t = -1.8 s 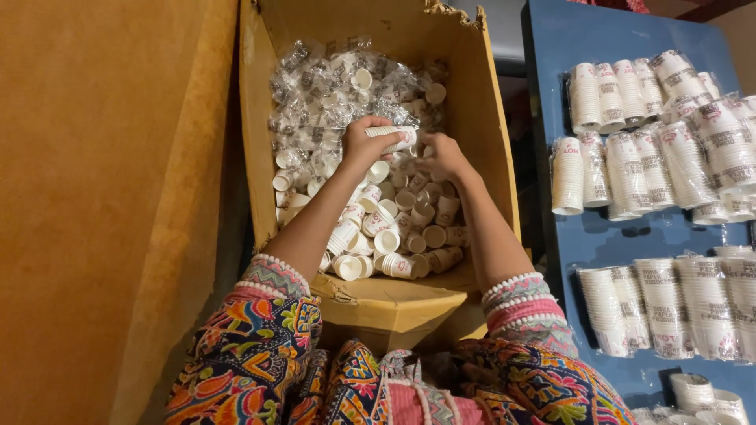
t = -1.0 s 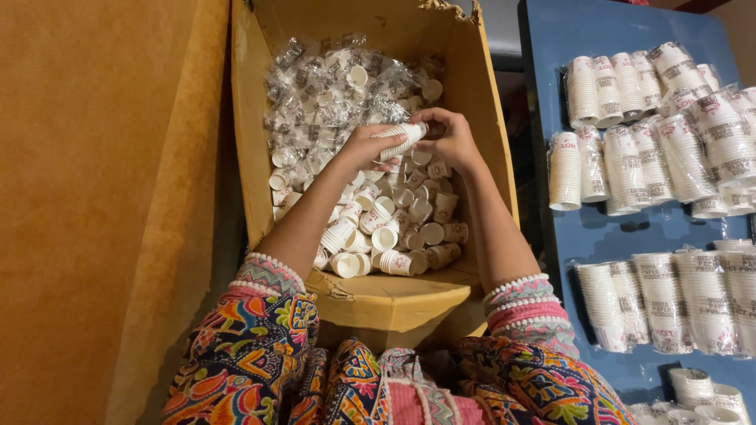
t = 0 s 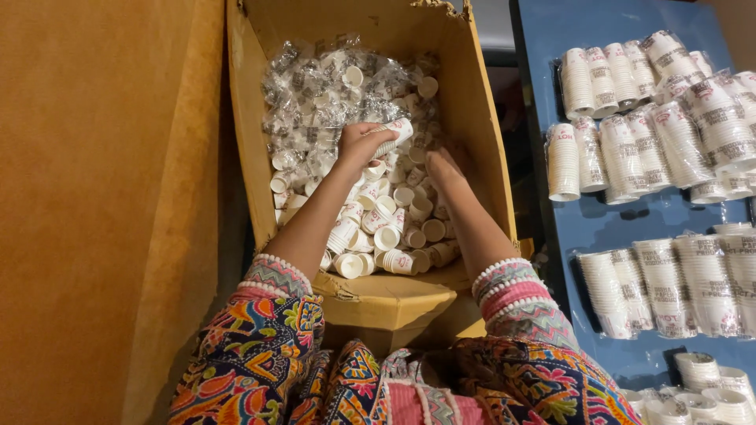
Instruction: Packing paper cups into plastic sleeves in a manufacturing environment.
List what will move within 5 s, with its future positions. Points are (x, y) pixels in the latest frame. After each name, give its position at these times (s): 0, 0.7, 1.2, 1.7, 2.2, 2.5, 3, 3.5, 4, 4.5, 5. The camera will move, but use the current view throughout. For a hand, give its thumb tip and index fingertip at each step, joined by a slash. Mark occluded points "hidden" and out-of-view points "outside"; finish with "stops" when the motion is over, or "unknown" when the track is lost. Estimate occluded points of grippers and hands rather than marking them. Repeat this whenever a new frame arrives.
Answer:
left hand: (395, 135)/(385, 131) (395, 122)/(382, 117) (399, 128)/(389, 121) (397, 128)/(386, 123) (397, 128)/(385, 122) (398, 132)/(384, 126) (396, 132)/(389, 128) (397, 133)/(387, 126) (397, 131)/(386, 126) (395, 125)/(389, 122) (392, 118)/(394, 122)
right hand: (428, 151)/(429, 144) (427, 111)/(414, 115) (403, 175)/(400, 173) (437, 120)/(435, 119) (394, 195)/(375, 171) (400, 170)/(401, 144) (415, 138)/(407, 112) (416, 141)/(407, 113) (410, 149)/(421, 128) (405, 124)/(403, 105) (419, 113)/(412, 108)

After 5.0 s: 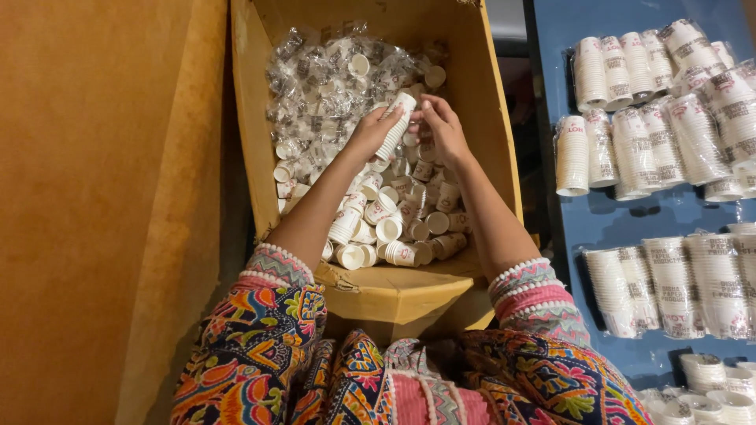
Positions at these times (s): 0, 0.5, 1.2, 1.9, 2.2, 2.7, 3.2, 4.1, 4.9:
stack of white paper cups: (395, 125) (397, 129) (394, 140) (391, 140) stops
left hand: (400, 108)/(402, 112) (404, 114)/(400, 123) (404, 130)/(399, 138) (408, 131)/(391, 135) (405, 128)/(388, 129) (401, 138)/(385, 129) (403, 144)/(390, 143) (405, 128)/(387, 127) (406, 132)/(380, 126)
right hand: (427, 104)/(420, 98) (409, 183)/(409, 175) (421, 149)/(426, 121) (419, 136)/(412, 106) (402, 192)/(409, 183) (418, 152)/(411, 123) (417, 135)/(413, 101) (416, 185)/(422, 173) (414, 178)/(420, 167)

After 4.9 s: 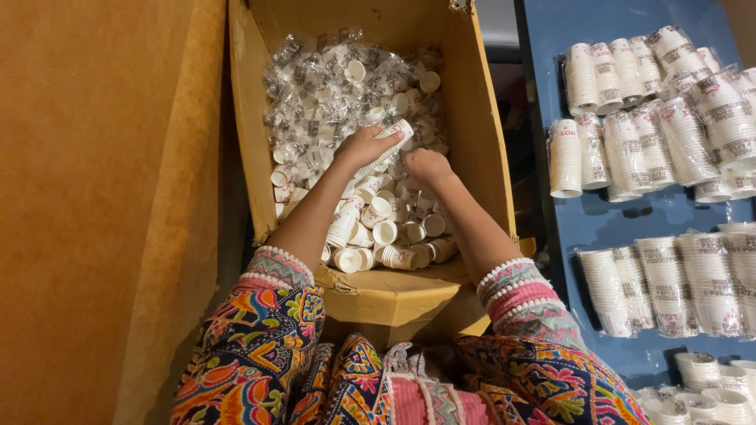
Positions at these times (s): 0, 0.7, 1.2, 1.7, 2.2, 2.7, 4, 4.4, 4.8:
left hand: (403, 137)/(377, 131) (403, 135)/(376, 130) (403, 137)/(383, 136) (405, 149)/(384, 156) (402, 139)/(379, 145) stops
right hand: (412, 182)/(417, 172) (424, 147)/(431, 142) (415, 162)/(417, 149) (410, 161)/(408, 125) (420, 132)/(416, 120) (406, 175)/(408, 172) (402, 192)/(414, 182) (409, 194)/(413, 190) (408, 174)/(415, 160)

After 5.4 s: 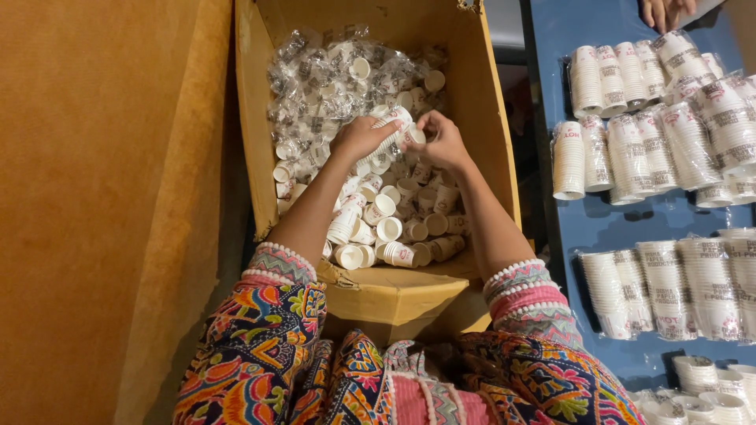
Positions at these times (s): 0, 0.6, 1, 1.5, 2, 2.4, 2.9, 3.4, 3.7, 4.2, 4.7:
stack of white paper cups: (383, 137) (384, 152) (385, 143) (383, 138) (384, 139) (385, 139) (384, 142) (386, 147) (381, 158) (389, 135) (389, 138)
white paper cup with red print: hidden hidden hidden hidden hidden hidden (416, 153) (420, 129) hidden hidden hidden
left hand: (400, 125)/(379, 136) (404, 152)/(382, 148) (409, 141)/(384, 144) (408, 135)/(380, 128) (409, 136)/(382, 139) (409, 137)/(382, 140) (407, 136)/(382, 140) (406, 136)/(382, 145) (409, 146)/(383, 153) (404, 119)/(378, 145) (404, 122)/(383, 144)
right hand: (401, 148)/(417, 136) (410, 162)/(404, 129) (411, 143)/(409, 115) (409, 192)/(407, 180) (410, 193)/(411, 177) (410, 195)/(414, 184) (406, 159)/(416, 138) (408, 139)/(407, 117) (412, 148)/(389, 124) (403, 197)/(397, 180) (412, 141)/(417, 128)

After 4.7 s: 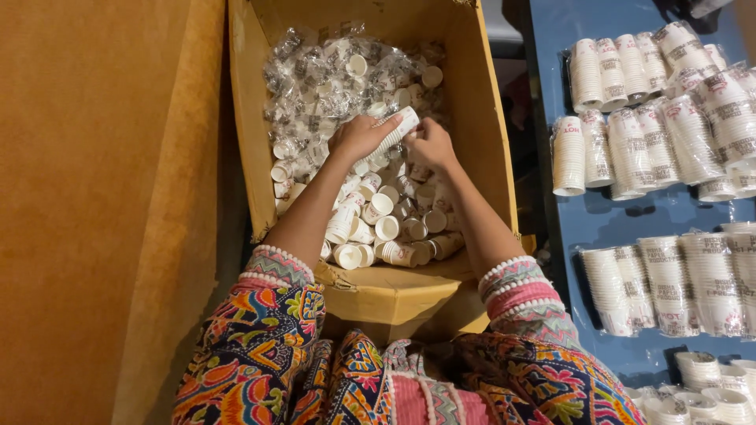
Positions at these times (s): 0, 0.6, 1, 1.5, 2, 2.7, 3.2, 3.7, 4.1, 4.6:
stack of white paper cups: (386, 136) (385, 143) (388, 149) (389, 152) (385, 128) (419, 146) (431, 171) (424, 159) (415, 109) (439, 122)
clear plastic sleeve: hidden hidden hidden hidden hidden hidden (404, 60) (396, 41) (346, 65) (367, 79)
white paper cup with red print: hidden (440, 118) (418, 133) hidden hidden hidden hidden hidden hidden hidden
left hand: (400, 120)/(380, 142) (399, 128)/(380, 147) (408, 134)/(392, 152) (410, 124)/(400, 152) (386, 100)/(397, 119) (378, 119)/(366, 138) (431, 54)/(380, 36) (383, 41)/outside (354, 80)/(331, 57) (375, 85)/(367, 90)
right hand: (410, 139)/(414, 126) (438, 113)/(442, 104) (427, 106)/(425, 120) (421, 103)/(427, 113) (367, 178)/(392, 92) (412, 177)/(421, 131) (433, 201)/(419, 151) (420, 197)/(417, 139) (404, 143)/(413, 91) (491, 139)/(429, 92)

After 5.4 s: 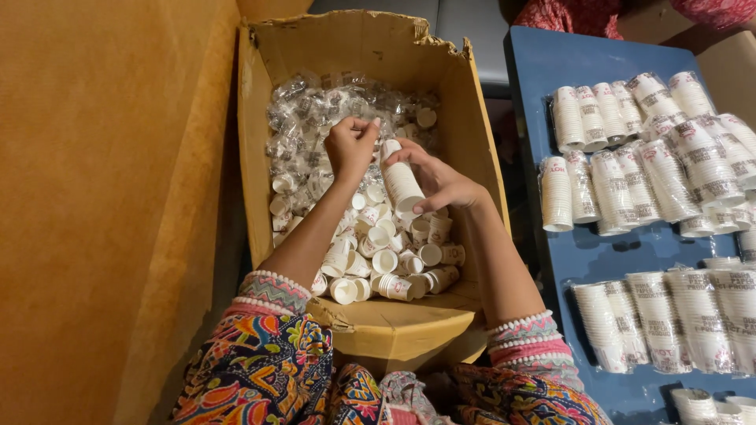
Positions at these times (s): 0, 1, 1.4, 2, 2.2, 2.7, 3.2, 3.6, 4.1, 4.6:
stack of white paper cups: (402, 179) (392, 171) (388, 154) (398, 132) (400, 134) (396, 136) (400, 124) (404, 120) (414, 124) (418, 134)
clear plastic sleeve: (370, 113) (374, 108) (359, 98) (369, 83) (375, 77) (381, 76) (406, 72) (407, 89) (411, 115) (416, 132)
left hand: (377, 121)/(369, 130) (389, 129)/(374, 125) (381, 129)/(382, 133) (406, 142)/(401, 140) (407, 145)/(405, 140) (402, 147)/(400, 142) (398, 129)/(382, 121) (383, 132)/(389, 124) (396, 143)/(394, 136) (415, 152)/(414, 148)
right hand: (420, 213)/(391, 163) (402, 218)/(382, 166) (400, 196)/(389, 149) (414, 167)/(413, 134) (403, 160)/(422, 112) (404, 179)/(408, 120) (414, 156)/(416, 134) (419, 149)/(423, 131) (432, 141)/(438, 141) (439, 145)/(454, 147)

